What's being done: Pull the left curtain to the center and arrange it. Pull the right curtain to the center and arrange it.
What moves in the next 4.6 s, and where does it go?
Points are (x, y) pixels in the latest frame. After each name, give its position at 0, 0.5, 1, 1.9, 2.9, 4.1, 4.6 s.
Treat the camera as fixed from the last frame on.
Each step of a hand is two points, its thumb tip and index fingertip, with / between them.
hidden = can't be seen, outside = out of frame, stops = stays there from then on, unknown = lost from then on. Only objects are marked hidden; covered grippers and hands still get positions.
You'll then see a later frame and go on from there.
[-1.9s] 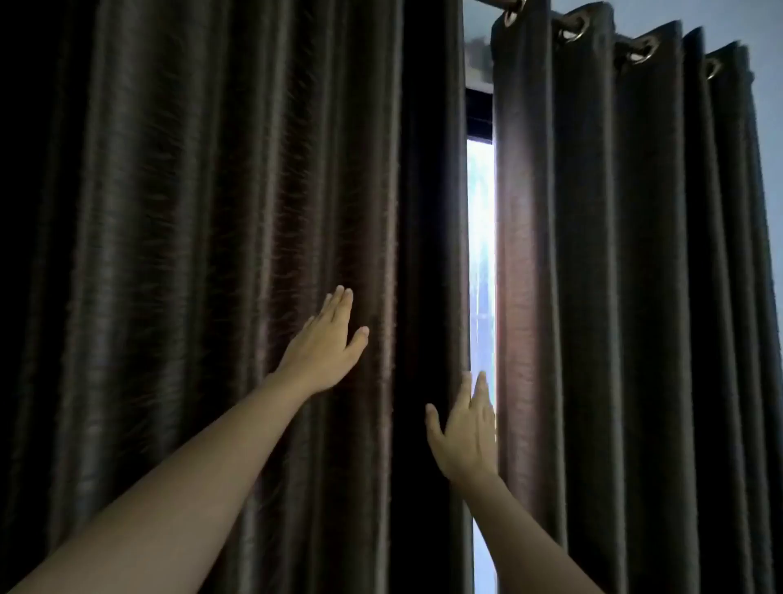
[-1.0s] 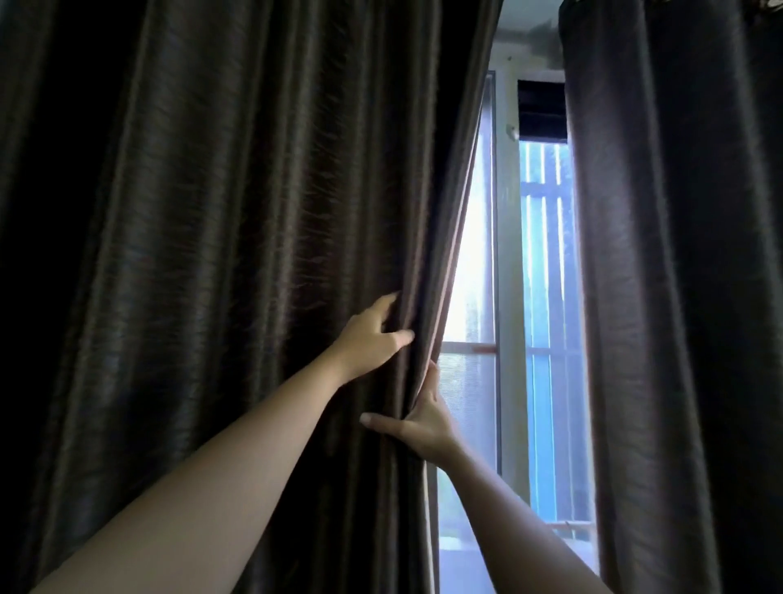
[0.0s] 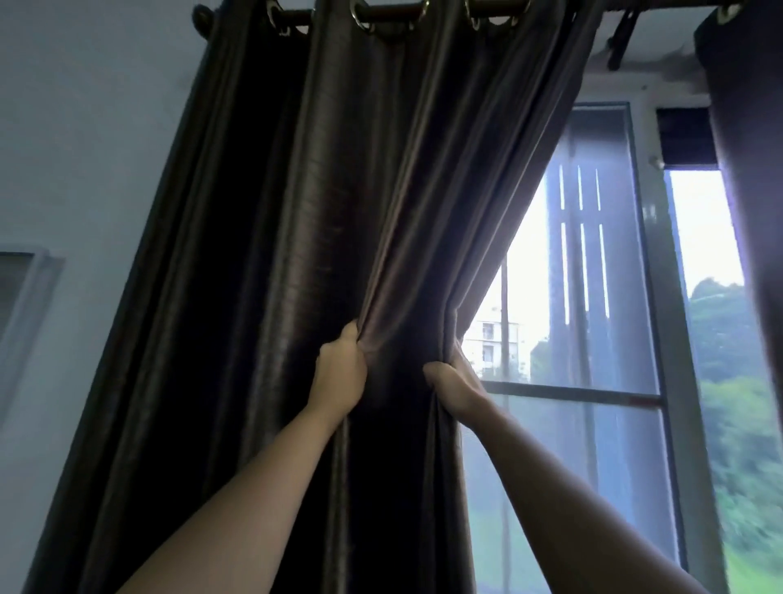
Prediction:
dark brown curtain: (312, 312) (248, 307) (242, 288) (262, 289) (191, 251) (177, 316) hidden
left hand: (349, 341)/(359, 325) (290, 337)/(303, 318) (183, 270)/(173, 248) (214, 287)/(224, 274) (188, 303)/(209, 274) (371, 283)/(345, 244) (716, 407)/(660, 358)
right hand: (420, 377)/(420, 328) (297, 356)/(308, 307) (301, 274)/(357, 244) (310, 264)/(335, 241) (212, 198)/(229, 183) (439, 279)/(458, 265) outside

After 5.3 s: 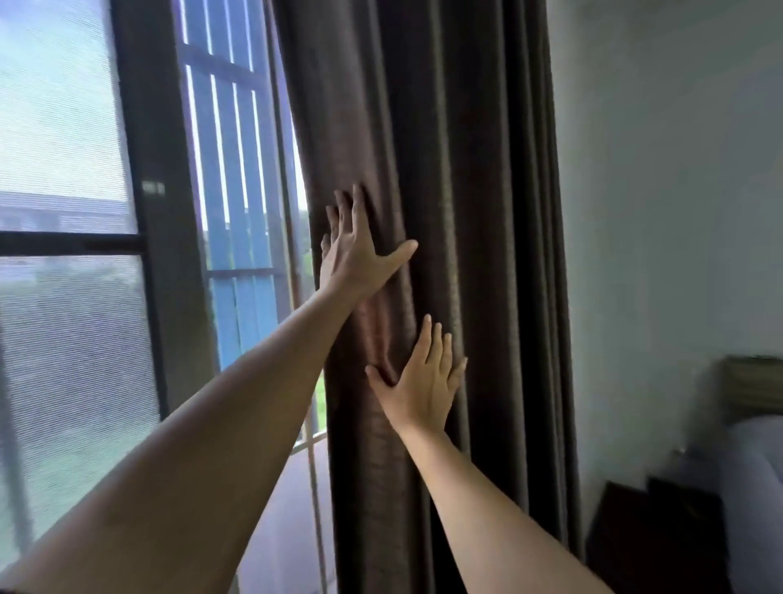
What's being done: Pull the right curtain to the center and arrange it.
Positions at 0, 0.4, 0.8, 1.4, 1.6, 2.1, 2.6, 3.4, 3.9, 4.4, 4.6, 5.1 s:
dark brown curtain: (440, 294) (457, 285) (506, 285) (548, 263) (551, 272) (550, 271) (576, 261) (618, 292) (615, 299) (601, 315) (588, 321) (594, 335)
left hand: (413, 243)/(353, 183) (432, 238)/(409, 190) (483, 225)/(469, 187) (530, 237)/(523, 206) (540, 249)/(521, 211) (539, 250)/(532, 209) (562, 248)/(551, 212) (536, 310)/(520, 288) (520, 342)/(517, 321) (507, 361)/(499, 351) (495, 375)/(485, 368) (508, 371)/(504, 367)
right hand: (369, 361)/(432, 314) (418, 339)/(481, 301) (477, 310)/(534, 282) (525, 296)/(570, 270) (525, 300)/(571, 273) (529, 291)/(577, 264) (550, 282)/(581, 262) (574, 323)/(566, 300) (551, 340)/(542, 326) (524, 363)/(513, 341) (517, 383)/(505, 365) (522, 434)/(504, 410)

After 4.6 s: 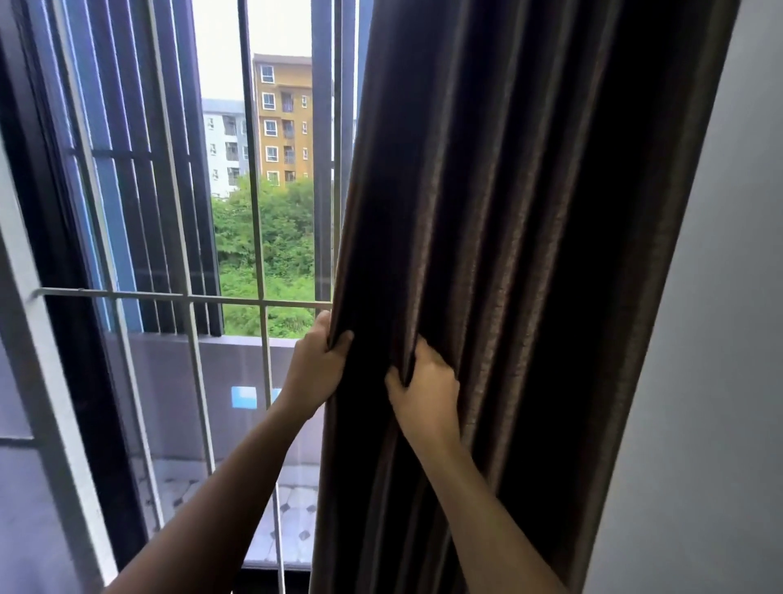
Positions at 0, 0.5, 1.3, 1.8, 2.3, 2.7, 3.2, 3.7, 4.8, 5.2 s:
dark brown curtain: (489, 294) (516, 331) (529, 367) (521, 365) (530, 371) (521, 371) (527, 366) (540, 373) (531, 374) (519, 366)
left hand: (347, 329)/(350, 315) (392, 337)/(409, 333) (415, 369)/(438, 370) (425, 375)/(446, 371) (493, 380)/(479, 345) (412, 380)/(440, 358) (426, 380)/(451, 353) (483, 391)/(475, 340) (504, 400)/(485, 353) (433, 389)/(457, 351)
right hand: (392, 363)/(406, 330) (388, 440)/(394, 395) (426, 443)/(456, 407) (452, 436)/(462, 393) (414, 487)/(418, 445) (485, 390)/(535, 370) (446, 455)/(457, 403) (425, 512)/(419, 463) (436, 502)/(442, 434) (580, 365)/(653, 335)

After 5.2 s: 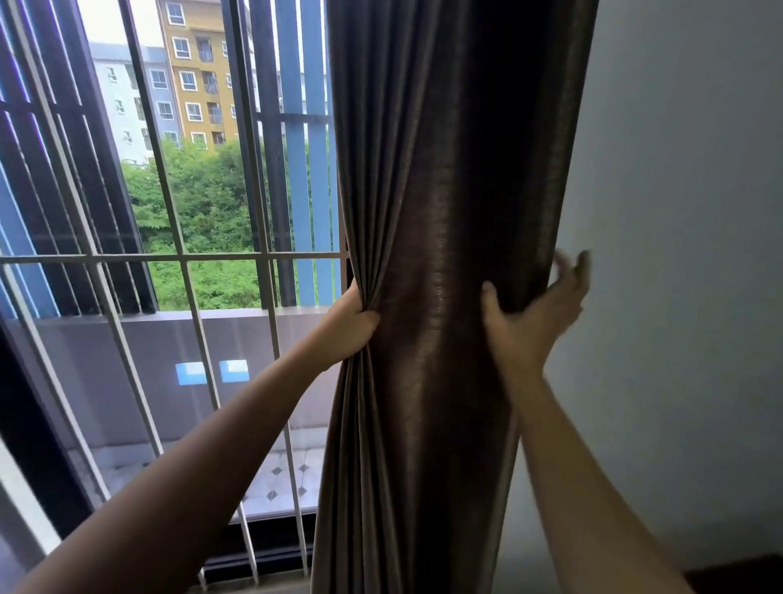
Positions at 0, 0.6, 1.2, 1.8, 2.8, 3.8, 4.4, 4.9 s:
dark brown curtain: (440, 294) (410, 294) (413, 278) (409, 290) (416, 291) (401, 303) (389, 302) (387, 306)
brown fabric curtain tie: hidden (454, 505) (454, 505) (454, 505) (454, 505) (454, 505) (447, 497) (442, 475)
left hand: (364, 324)/(387, 288) (386, 322)/(391, 275) (417, 341)/(413, 291) (390, 335)/(402, 337) (398, 344)/(404, 342) (431, 342)/(411, 332) (408, 330)/(400, 321) (409, 329)/(399, 323)
right hand: (490, 286)/(549, 253) (412, 381)/(395, 348) (378, 387)/(382, 363) (384, 387)/(380, 384) (394, 395)/(389, 355) (370, 413)/(369, 378) (435, 424)/(441, 409) (436, 438)/(442, 433)

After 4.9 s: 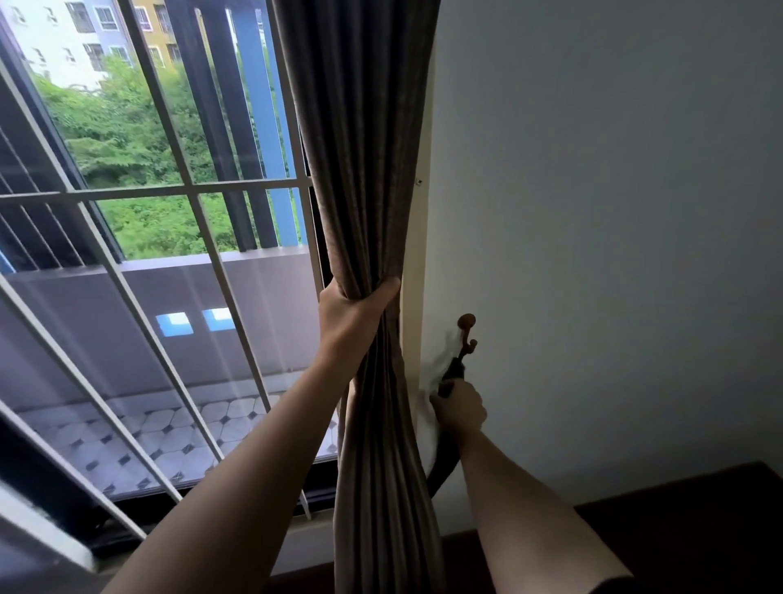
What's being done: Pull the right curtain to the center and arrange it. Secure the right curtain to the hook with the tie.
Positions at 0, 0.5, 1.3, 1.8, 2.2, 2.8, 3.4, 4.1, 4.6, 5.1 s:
dark brown curtain: (367, 251) (377, 250) (392, 246) (400, 240) (397, 243) (409, 239) (418, 239) (436, 242) (426, 241) (410, 233)
brown fabric curtain tie: (444, 456) (469, 459) (375, 449) (335, 424) (335, 395) (350, 399) (340, 364) (408, 368) (422, 359) (419, 347)
left hand: (397, 281)/(384, 272) (403, 287)/(396, 286) (420, 285)/(408, 280) (440, 295)/(416, 286) (352, 251)/(409, 276) (372, 340)/(382, 337) (332, 329)/(333, 342) (394, 318)/(392, 313) (439, 372)/(436, 332) (425, 356)/(417, 330)
right hand: (435, 395)/(442, 389) (447, 397)/(440, 384) (392, 364)/(388, 361) (359, 341)/(406, 325) (370, 330)/(402, 316) (373, 338)/(399, 322) (392, 323)/(409, 327) (412, 326)/(429, 322) (395, 319)/(404, 326) (434, 336)/(437, 304)

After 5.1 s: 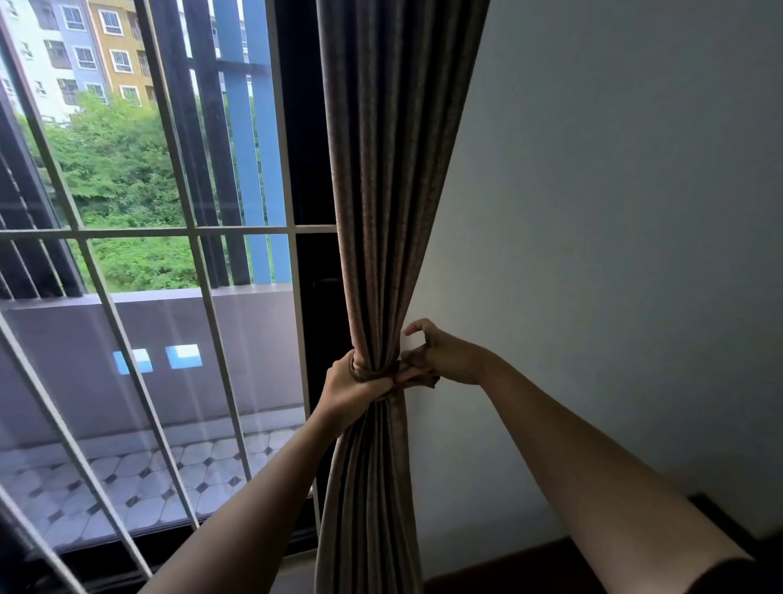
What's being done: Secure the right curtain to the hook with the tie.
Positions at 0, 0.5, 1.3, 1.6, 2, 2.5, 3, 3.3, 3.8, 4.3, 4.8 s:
dark brown curtain: (382, 276) (370, 271) (375, 287) (383, 284) (380, 285) (393, 293) (391, 298) (393, 303) (379, 313) (366, 305) (375, 304)
brown fabric curtain tie: (389, 371) (380, 369) (391, 374) (406, 374) (403, 371) (429, 378) (435, 434) (410, 410) (379, 445) (346, 447) (339, 444)
left hand: (394, 382)/(387, 360) (378, 378)/(379, 359) (387, 386)/(387, 374) (394, 388)/(393, 374) (390, 387)/(389, 371) (405, 387)/(392, 365) (406, 390)/(393, 375) (374, 405)/(389, 390) (355, 420)/(380, 391) (359, 420)/(342, 413) (354, 418)/(337, 423)
right hand: (402, 365)/(404, 337) (394, 380)/(384, 358) (401, 384)/(399, 364) (404, 389)/(408, 379) (404, 391)/(405, 362) (457, 402)/(454, 406) (427, 421)/(409, 414) (406, 418)/(388, 406) (348, 398)/(352, 391) (390, 397)/(381, 400) (341, 371)/(379, 339)

